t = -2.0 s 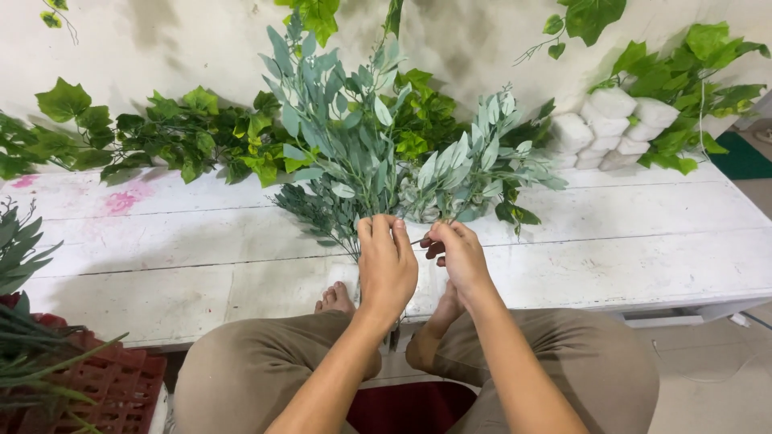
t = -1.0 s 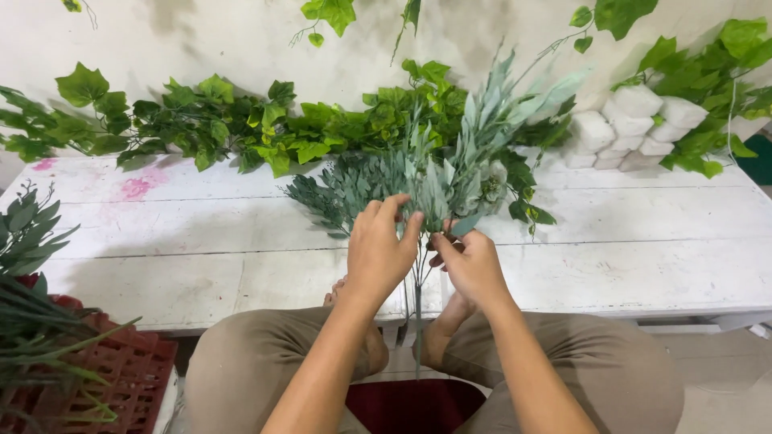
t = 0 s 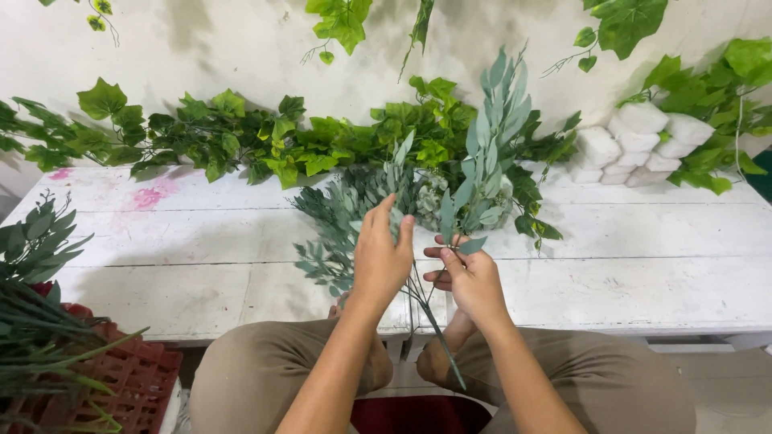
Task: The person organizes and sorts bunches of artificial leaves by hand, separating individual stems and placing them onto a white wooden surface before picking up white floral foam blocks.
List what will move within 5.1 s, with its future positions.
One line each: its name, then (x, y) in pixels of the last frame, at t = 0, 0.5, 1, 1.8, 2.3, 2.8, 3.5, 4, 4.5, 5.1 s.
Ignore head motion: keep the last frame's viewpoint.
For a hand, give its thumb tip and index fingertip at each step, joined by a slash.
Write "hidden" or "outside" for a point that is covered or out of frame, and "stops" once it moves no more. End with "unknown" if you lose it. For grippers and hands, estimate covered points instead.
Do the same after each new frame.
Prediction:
pale sage-green artificial leaf bunch: (420, 199) (476, 202) (413, 170) (424, 161) (432, 164) (426, 167) (443, 167) (445, 175) (445, 183) (454, 184)
left hand: (407, 217)/(393, 198) (419, 253)/(436, 274) (404, 243)/(404, 240) (421, 245)/(411, 234) (443, 255)/(435, 255) (434, 253)/(428, 255) (444, 266)/(441, 268) (446, 277)/(443, 280) stops
right hand: (447, 251)/(436, 240) (471, 235)/(468, 224) (456, 246)/(475, 225) (454, 243)/(459, 236) (463, 246)/(465, 238) (450, 244)/(459, 235) (457, 242)/(464, 243) (464, 240)/(468, 243) (490, 232)/(493, 241) (514, 226)/(514, 226)

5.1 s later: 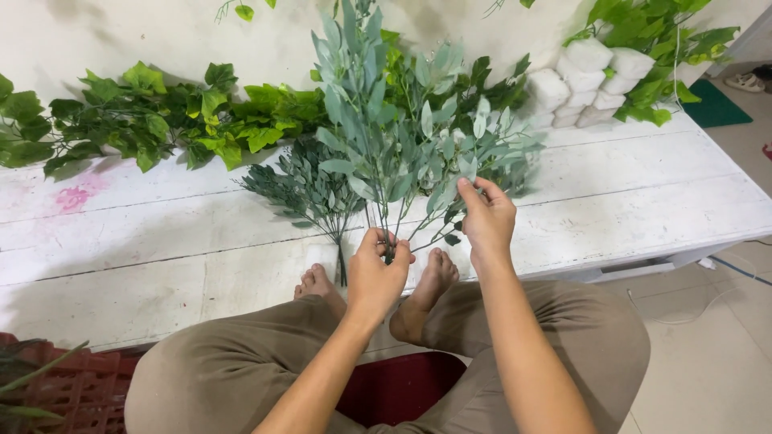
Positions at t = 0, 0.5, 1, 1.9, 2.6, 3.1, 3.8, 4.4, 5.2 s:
pale sage-green artificial leaf bunch: (398, 145) (408, 144) (406, 138) (414, 147) (415, 153) (415, 147) (413, 149) (434, 148) (402, 159)
left hand: (403, 243)/(401, 246) (400, 242)/(402, 243) (388, 240)/(394, 233) (391, 239)/(399, 240) (389, 237)/(396, 236) (390, 238)/(397, 238) (390, 238)/(393, 234) (400, 242)/(403, 237) (382, 232)/(391, 221)
right hand: (464, 181)/(465, 181) (471, 175)/(475, 181) (472, 179)/(502, 190) (428, 197)/(426, 193) (436, 202)/(460, 174) (413, 219)/(413, 194) (407, 216)/(416, 206) (428, 203)/(429, 196) (412, 203)/(416, 203)

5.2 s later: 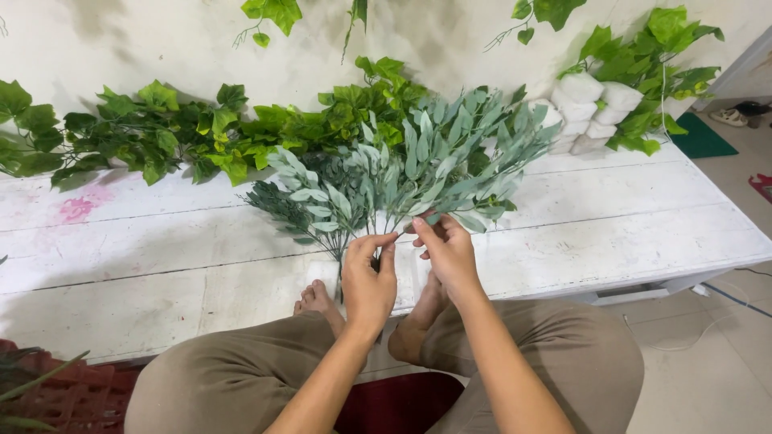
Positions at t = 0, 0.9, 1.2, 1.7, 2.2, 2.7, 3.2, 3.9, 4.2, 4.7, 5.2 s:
pale sage-green artificial leaf bunch: (408, 178) (378, 170) (382, 167) (388, 164) (399, 163) (389, 165) (396, 168) (402, 165) (409, 162) (403, 161) (405, 168)
left hand: (386, 247)/(396, 237) (386, 251)/(384, 250) (387, 256)/(386, 253) (392, 258)/(388, 247) (396, 260)/(393, 247) (392, 257)/(389, 244) (401, 261)/(399, 249) (396, 261)/(399, 251) stops
right hand: (416, 221)/(419, 220) (407, 226)/(408, 242) (408, 227)/(420, 219) (408, 237)/(424, 220) (411, 243)/(427, 224) (411, 232)/(426, 225) (415, 227)/(427, 218) (410, 232)/(418, 219) (409, 236)/(420, 215) (409, 234)/(418, 218) (406, 238)/(410, 217)

